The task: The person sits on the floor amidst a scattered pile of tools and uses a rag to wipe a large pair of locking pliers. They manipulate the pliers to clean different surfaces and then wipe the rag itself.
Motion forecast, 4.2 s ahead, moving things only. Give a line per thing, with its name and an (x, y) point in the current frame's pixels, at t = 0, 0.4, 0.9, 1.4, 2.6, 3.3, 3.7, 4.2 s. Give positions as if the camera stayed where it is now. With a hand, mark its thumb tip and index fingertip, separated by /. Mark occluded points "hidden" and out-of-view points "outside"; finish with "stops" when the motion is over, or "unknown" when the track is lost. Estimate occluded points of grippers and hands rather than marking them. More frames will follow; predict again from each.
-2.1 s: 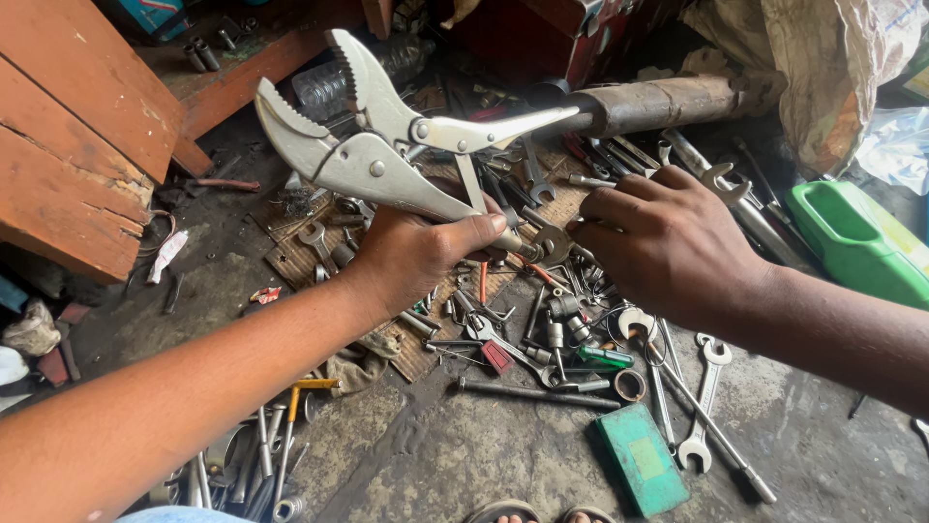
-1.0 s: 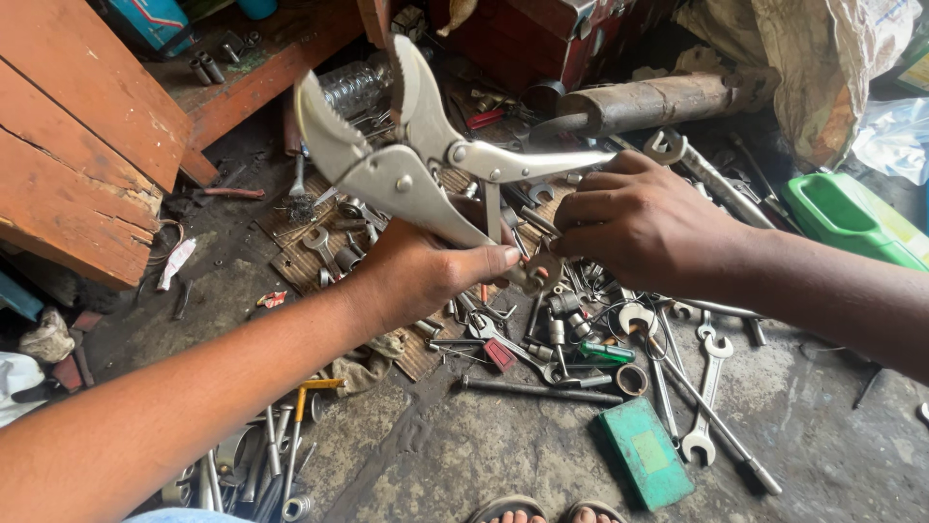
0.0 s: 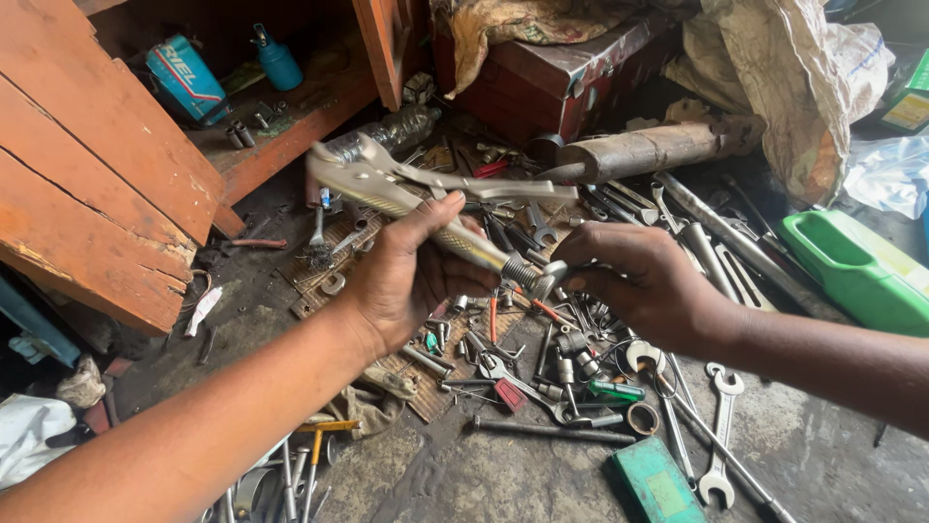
large silver locking pliers: (424, 206) (431, 201) (357, 202) (375, 203) (621, 115) (511, 208) (497, 218) (542, 220)
double open-ended steel wrench: (557, 273) (553, 292) (573, 296) (588, 370) stops
left hand: (453, 203)/(475, 232) (468, 198)/(486, 229) (432, 226)/(429, 231) (448, 216)/(455, 229) (608, 133)/(574, 85) (532, 205)/(478, 229) (533, 223)/(457, 229) (569, 221)/(513, 234)
right hand: (569, 286)/(560, 270) (565, 292)/(546, 300) (581, 299)/(582, 295) (509, 272)/(514, 246) (706, 6)/outside (625, 152)/(645, 146) (600, 154)/(609, 171) (638, 186)/(654, 182)

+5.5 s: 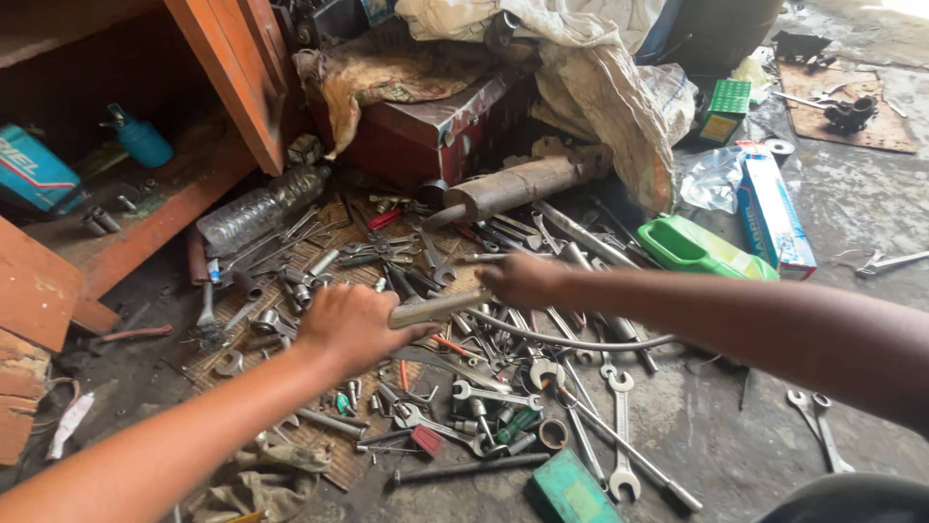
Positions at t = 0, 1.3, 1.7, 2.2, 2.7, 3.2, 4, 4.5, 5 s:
large silver locking pliers: (414, 317) (406, 320) (385, 320) (387, 323) (406, 360) (424, 403) (418, 411) (416, 370) (416, 366)
left hand: (435, 333)/(377, 339) (431, 320)/(377, 330) (417, 315)/(364, 345) (406, 340)/(356, 330) (435, 353)/(364, 380) (451, 400)/(407, 410) (409, 423)/(396, 397) (409, 385)/(402, 346) (410, 386)/(398, 353)
right hand: (479, 265)/(498, 293) (467, 240)/(501, 275) (452, 249)/(478, 252) (469, 273)/(471, 295) (463, 282)/(489, 298) (438, 307)/(490, 334) (467, 394)/(485, 383) (476, 347)/(469, 331) (459, 327)/(468, 331)

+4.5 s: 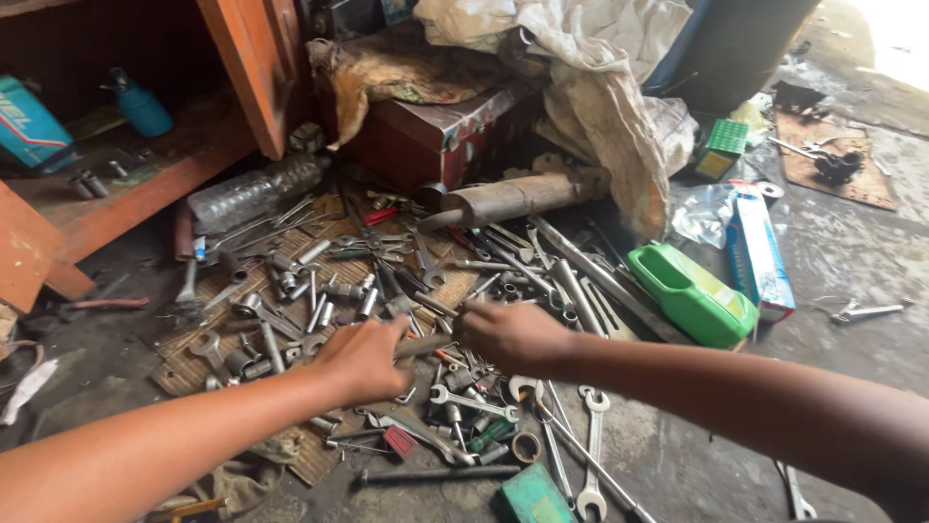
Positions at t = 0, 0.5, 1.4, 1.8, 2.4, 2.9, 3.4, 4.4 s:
large silver locking pliers: (409, 363) (409, 359) (409, 365) (404, 372) (405, 365) (395, 344) (400, 375) (396, 363)
left hand: (401, 377)/(397, 339) (402, 378)/(392, 345) (404, 384)/(396, 353) (393, 397)/(376, 383) (390, 391)/(378, 379) (376, 370)/(374, 354) (417, 382)/(409, 377) (402, 371)/(395, 366)
right hand: (470, 347)/(464, 332) (456, 326)/(463, 332) (455, 343)/(456, 330) (450, 340)/(443, 339) (446, 338)/(451, 344) (445, 299)/(458, 334) (461, 333)/(467, 313) (440, 315)/(458, 323)

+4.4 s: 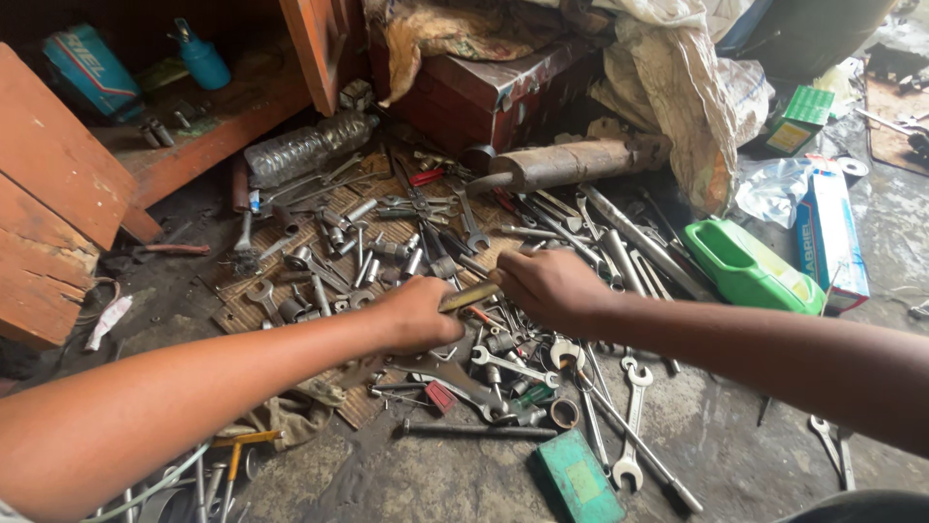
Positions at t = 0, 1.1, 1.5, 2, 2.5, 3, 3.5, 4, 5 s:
large silver locking pliers: (447, 323) (457, 312) (463, 310) (466, 323) (460, 330) (450, 342) (444, 334) (449, 338) (455, 303)
left hand: (453, 331)/(445, 326) (470, 322)/(460, 322) (453, 321)/(445, 308) (455, 328)/(453, 306) (457, 339)/(451, 326) (456, 348)/(445, 338) (447, 339)/(432, 334) (453, 343)/(443, 334) (452, 312)/(440, 292)
right hand: (495, 277)/(512, 287) (498, 260)/(516, 267) (499, 266)/(521, 302) (496, 280)/(519, 315) (507, 314)/(513, 293) (501, 314)/(504, 303) (514, 317)/(494, 275) (498, 313)/(499, 298) (491, 267)/(505, 299)

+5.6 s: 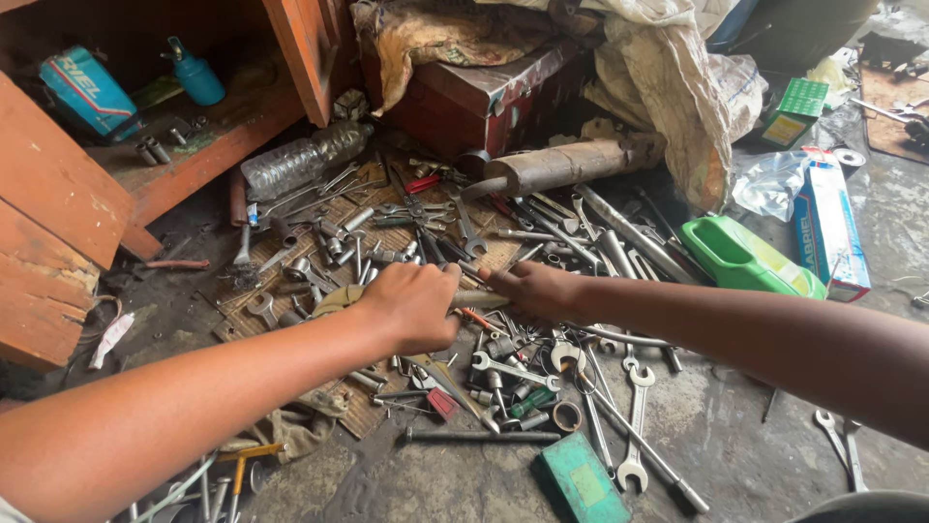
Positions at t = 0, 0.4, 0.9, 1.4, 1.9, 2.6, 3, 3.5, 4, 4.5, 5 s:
large silver locking pliers: (450, 308) (461, 308) (459, 310) (448, 281) (455, 288) (464, 296) (449, 277) (458, 304) (456, 330) (458, 303) (461, 330)
left hand: (448, 315)/(445, 267) (457, 323)/(461, 293) (467, 320)/(464, 313) (441, 283)/(436, 262) (438, 286)/(441, 263) (451, 304)/(452, 273) (436, 285)/(434, 249) (452, 310)/(451, 301) (465, 329)/(462, 324) (467, 296)/(457, 294) (492, 307)/(475, 327)
right hand: (489, 269)/(512, 309) (497, 267)/(518, 289) (498, 245)/(512, 254) (489, 229)/(507, 275) (498, 250)/(515, 293) (502, 242)/(525, 279) (525, 193)/(511, 254) (515, 271)/(528, 257) (500, 252)/(525, 292) (497, 218)/(518, 261) (500, 240)/(520, 261)

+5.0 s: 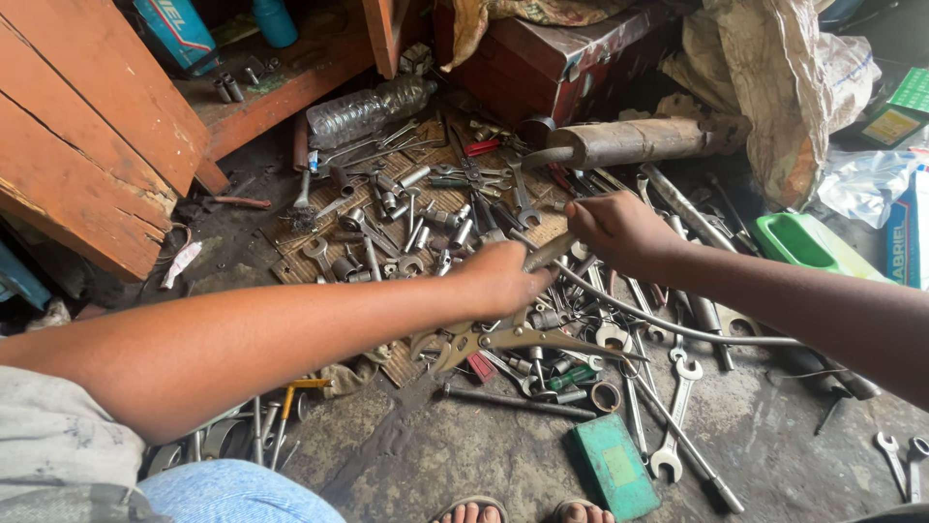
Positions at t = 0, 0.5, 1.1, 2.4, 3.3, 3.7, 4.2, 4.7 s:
large silver locking pliers: (515, 298) (507, 307) (503, 272) (498, 226) (563, 76) (525, 61) (425, 117) (412, 202)
left hand: (550, 278)/(529, 297) (528, 301)/(507, 291) (507, 282)/(490, 278) (491, 242)/(490, 203) (569, 93)/(545, 42) (525, 77)/(510, 39) (336, 209)/(375, 202) (448, 261)/(432, 177)
right hand: (568, 210)/(585, 236) (531, 261)/(546, 271) (517, 240)/(527, 251) (515, 186)/(522, 199) outside/(634, 21) outside outside (546, 164)/(539, 223)

